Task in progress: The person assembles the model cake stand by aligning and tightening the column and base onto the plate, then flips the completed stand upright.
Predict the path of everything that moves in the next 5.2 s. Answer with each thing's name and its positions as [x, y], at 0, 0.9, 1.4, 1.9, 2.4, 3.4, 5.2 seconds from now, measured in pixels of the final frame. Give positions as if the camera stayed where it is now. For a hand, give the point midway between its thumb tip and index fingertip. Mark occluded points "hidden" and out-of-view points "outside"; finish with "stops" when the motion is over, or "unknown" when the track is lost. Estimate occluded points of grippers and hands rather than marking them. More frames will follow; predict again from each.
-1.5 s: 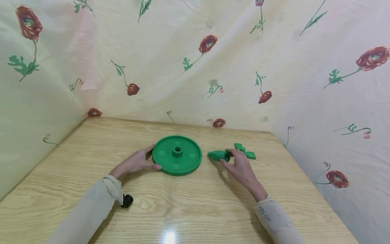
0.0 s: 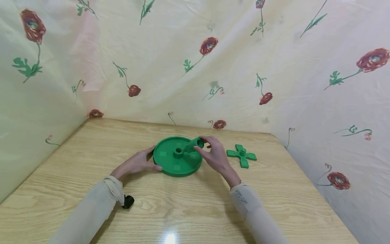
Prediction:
green cylindrical column: [194, 145] [185, 145] [182, 144] stops
right hand: [203, 143] [193, 140] [189, 139] [187, 138] stops

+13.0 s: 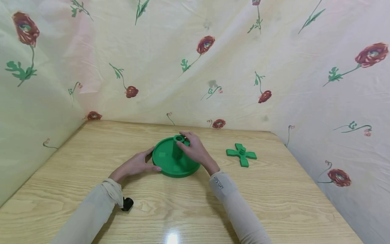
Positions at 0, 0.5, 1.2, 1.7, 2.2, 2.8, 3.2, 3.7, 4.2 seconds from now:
right hand: [184, 138] [184, 138] [185, 139] [197, 139] [214, 141] [229, 142] [240, 143] [253, 146] [259, 150]

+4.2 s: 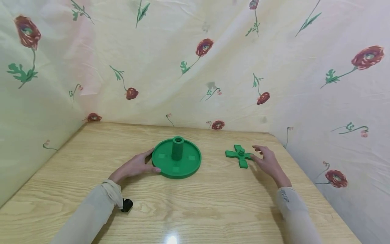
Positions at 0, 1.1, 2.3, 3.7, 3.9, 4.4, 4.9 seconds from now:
green cross-shaped base: [241, 155] [242, 154] [238, 155] [228, 148] [225, 148] [218, 146] [211, 144]
right hand: [258, 151] [258, 155] [255, 158] [250, 151] [248, 150] [242, 148] [235, 146]

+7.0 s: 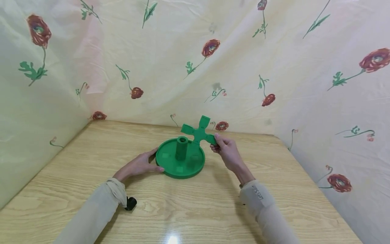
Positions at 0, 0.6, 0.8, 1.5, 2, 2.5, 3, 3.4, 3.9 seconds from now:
green cross-shaped base: [199, 134] [186, 135] [183, 136] stops
right hand: [219, 139] [206, 139] [203, 140] [201, 138] [200, 142] [199, 143] [198, 145] [195, 147] [206, 141]

